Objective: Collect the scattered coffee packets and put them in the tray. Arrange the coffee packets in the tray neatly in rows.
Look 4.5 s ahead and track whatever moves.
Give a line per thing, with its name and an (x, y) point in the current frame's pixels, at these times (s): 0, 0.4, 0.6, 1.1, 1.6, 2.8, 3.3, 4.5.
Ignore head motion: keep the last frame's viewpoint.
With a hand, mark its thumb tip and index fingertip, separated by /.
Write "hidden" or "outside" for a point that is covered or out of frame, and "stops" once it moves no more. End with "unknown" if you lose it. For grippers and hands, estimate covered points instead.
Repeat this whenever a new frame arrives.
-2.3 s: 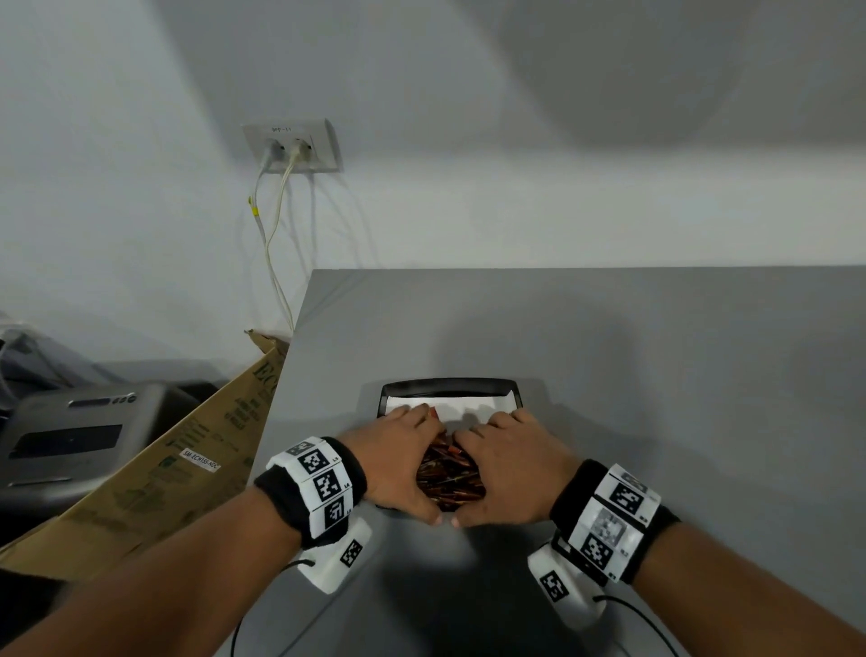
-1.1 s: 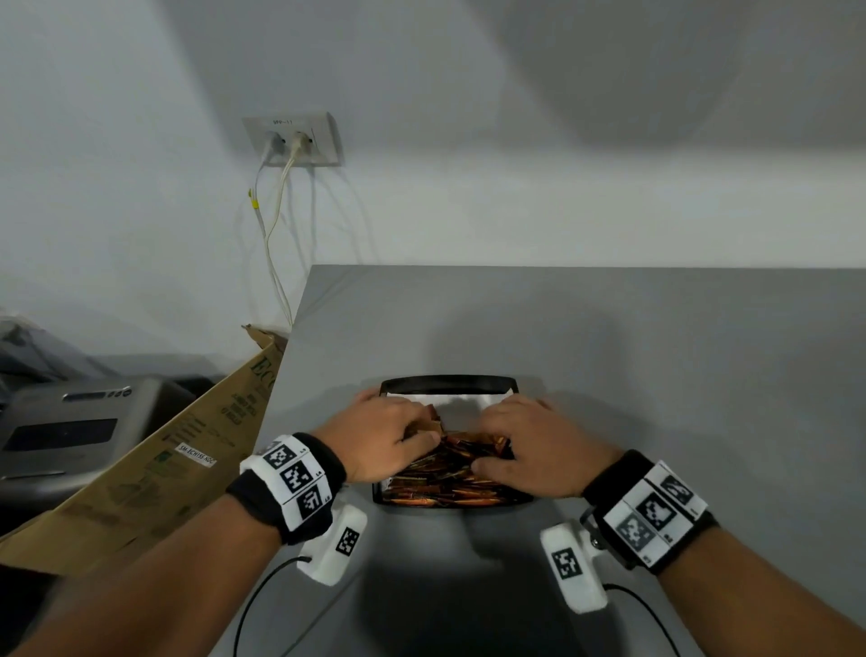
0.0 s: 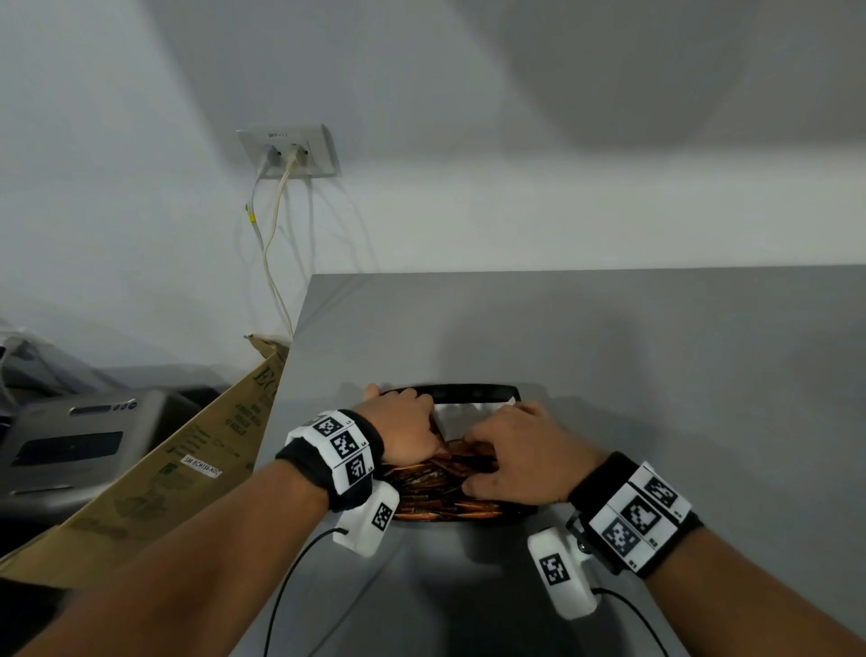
bunch of red-brown coffee packets: hidden hidden hidden hidden hidden (494, 388) (485, 440) (493, 386)
left hand: (439, 435)/(426, 416) (436, 432)/(429, 420) (433, 432)/(435, 408) (421, 430)/(431, 421) (432, 441)/(432, 440) (412, 441)/(434, 433) (443, 456)/(443, 439) (462, 421)/(443, 362)
right hand: (462, 478)/(478, 463) (462, 480)/(473, 463) (463, 478)/(469, 457) (462, 477)/(466, 458) (468, 464)/(461, 455) (499, 393)/(499, 385) (509, 432)/(485, 437) (488, 409)/(484, 382)

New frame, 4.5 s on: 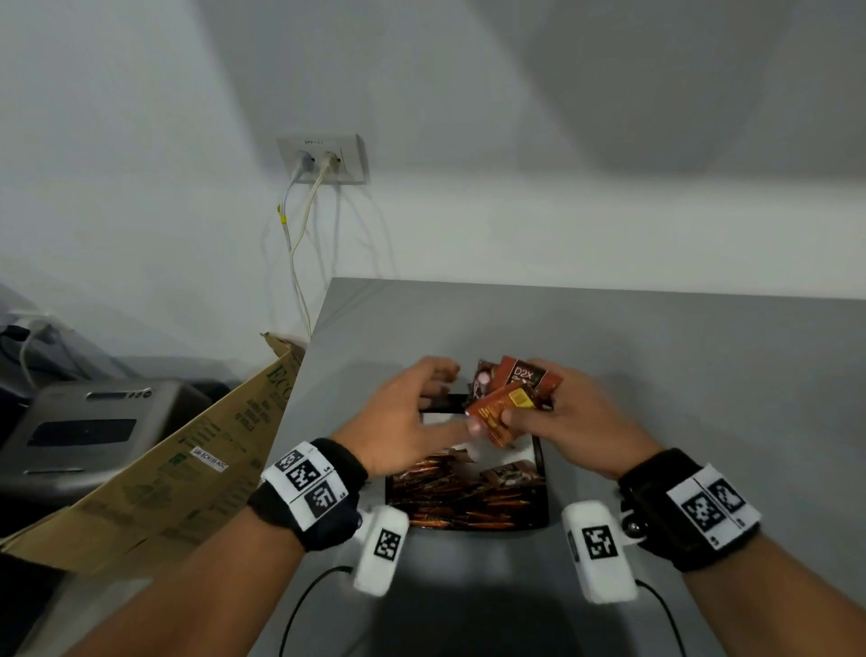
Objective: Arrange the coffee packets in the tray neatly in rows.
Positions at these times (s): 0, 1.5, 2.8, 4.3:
bunch of red-brown coffee packets: (510, 394) (467, 436) (457, 406) (475, 389)
left hand: (479, 426)/(461, 369) (493, 412)/(493, 417) (461, 373)/(481, 368) (477, 408)/(479, 363)
right hand: (504, 417)/(502, 391) (457, 490)/(451, 411) (506, 412)/(500, 406) (497, 383)/(482, 369)

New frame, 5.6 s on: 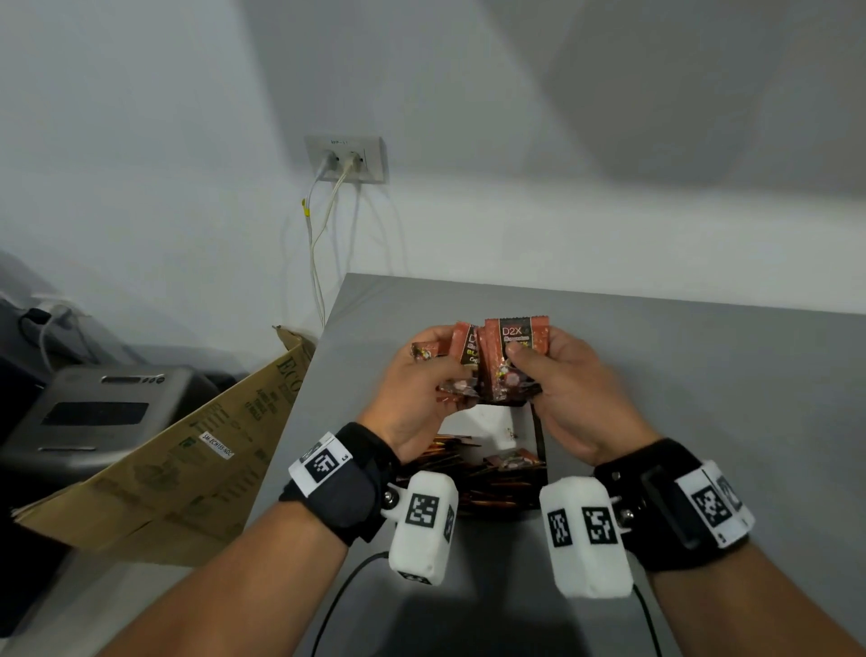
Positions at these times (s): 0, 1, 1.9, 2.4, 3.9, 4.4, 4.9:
bunch of red-brown coffee packets: (484, 360) (481, 358) (483, 366) (468, 380) (420, 373) (420, 374) (426, 362)
left hand: (474, 377)/(475, 336) (471, 365)/(464, 329) (504, 354)/(518, 349) (489, 384)/(503, 368) (437, 365)/(439, 346) (427, 374)/(438, 351) (457, 385)/(453, 348)
right hand: (509, 345)/(493, 336) (504, 352)/(486, 337) (482, 375)/(461, 341) (461, 429)/(441, 340) (524, 385)/(510, 390) (525, 387)/(512, 386) (474, 357)/(465, 351)

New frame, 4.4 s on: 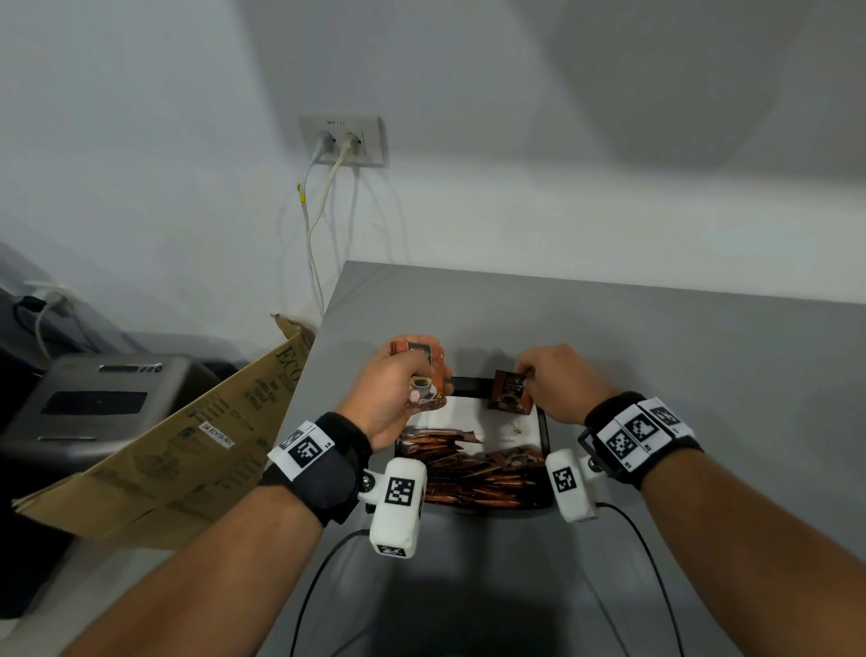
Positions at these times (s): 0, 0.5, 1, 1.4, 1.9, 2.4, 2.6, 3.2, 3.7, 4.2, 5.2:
bunch of red-brown coffee packets: (422, 370) (428, 358) (397, 362) (402, 364) (410, 369) (375, 359) (365, 363) (371, 371) (380, 375) (411, 348) (416, 365)
red-brown coffee packet: hidden (464, 361) (469, 386) (466, 387) (472, 391) stops
red-brown coffee packet: hidden hidden hidden hidden hidden (446, 361) (430, 383) (427, 385) (427, 387) (430, 395) (430, 395)
red-brown coffee packet: hidden hidden hidden hidden hidden hidden hidden hidden hidden (445, 353) (511, 397)
left hand: (429, 369)/(441, 346) (461, 382)/(456, 343) (421, 370)/(416, 348) (425, 372)/(422, 350) (414, 375)/(423, 356) (399, 361)/(395, 346) (388, 366)/(380, 355) (392, 372)/(389, 362) (386, 385)/(399, 367) (450, 364)/(442, 339) (437, 374)/(435, 358)
right hand: (531, 381)/(516, 381) (478, 352)/(469, 346) (495, 370)/(482, 377) (488, 376)/(479, 379) (487, 366)/(476, 353) (468, 345)/(456, 345) (455, 365)/(443, 371) (445, 367)/(437, 373) (442, 367)/(437, 370) (465, 346)/(462, 343) (531, 383)/(526, 387)

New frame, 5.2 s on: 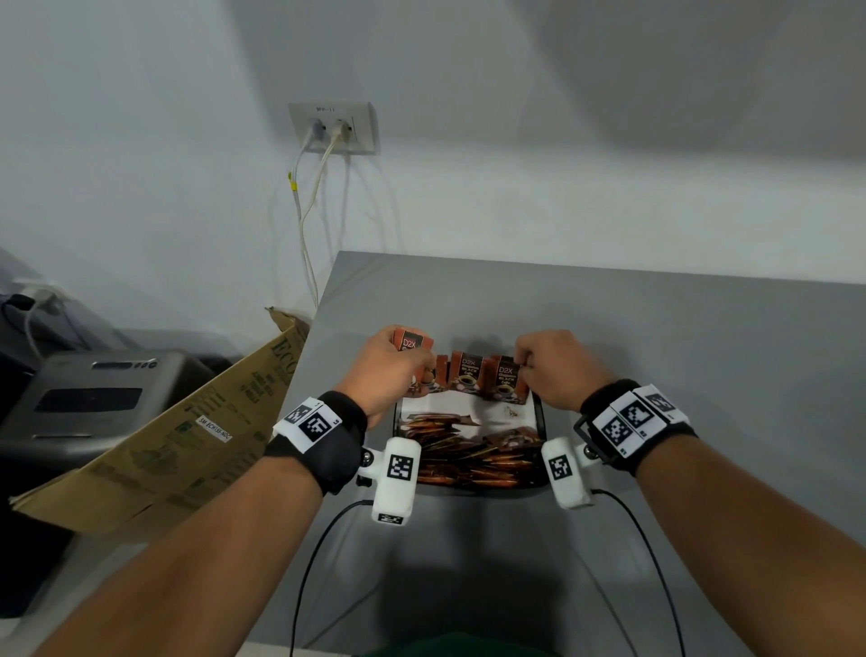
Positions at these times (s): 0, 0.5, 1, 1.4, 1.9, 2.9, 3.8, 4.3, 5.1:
bunch of red-brown coffee packets: (411, 350) (412, 349) (426, 333) (387, 338) (392, 343) (364, 350) (378, 358) (379, 366) (387, 365)
red-brown coffee packet: hidden hidden (449, 340) (465, 375) (461, 380) (461, 393) (464, 388) stops
left hand: (432, 358)/(430, 343) (427, 360)/(430, 344) (466, 365)/(458, 333) (414, 344)/(409, 328) (409, 360)/(417, 341) (379, 353)/(386, 343) (395, 362)/(398, 352) (395, 364)/(396, 358) (403, 368)/(401, 363)
right hand: (525, 366)/(521, 369) (522, 360)/(520, 370) (468, 337)/(461, 325) (492, 358)/(479, 368) (485, 363)/(476, 366) (454, 363)/(451, 374) (448, 365)/(443, 372) (465, 356)/(463, 351) (477, 389)/(475, 360)

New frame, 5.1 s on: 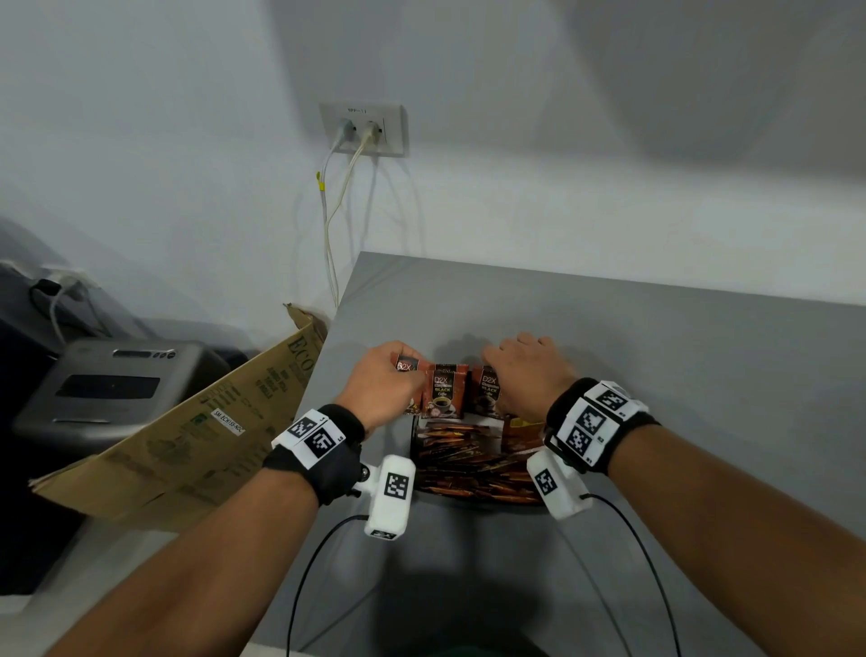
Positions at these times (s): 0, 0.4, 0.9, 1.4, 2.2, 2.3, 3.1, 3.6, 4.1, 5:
bunch of red-brown coffee packets: (411, 374) (417, 374) (443, 385) (476, 406) (464, 392) stops
red-brown coffee packet: (484, 392) (489, 392) (507, 393) stops
left hand: (424, 375)/(423, 371) (429, 374)/(429, 370) (452, 384)/(447, 368) (464, 376)/(469, 362) (439, 394)/(447, 388) (440, 394)/(449, 388) (492, 386)/(494, 361) (469, 373)/(481, 358) (437, 452)/(454, 416) (423, 434)/(434, 390)
right hand: (498, 400)/(497, 370) (496, 412)/(493, 346) (507, 436)/(510, 361) (554, 361)/(543, 361) (544, 390)/(534, 385) (543, 392)/(539, 384) (544, 412)/(545, 387) (534, 403)/(543, 384) (462, 436)/(465, 419) (467, 411)/(461, 409)

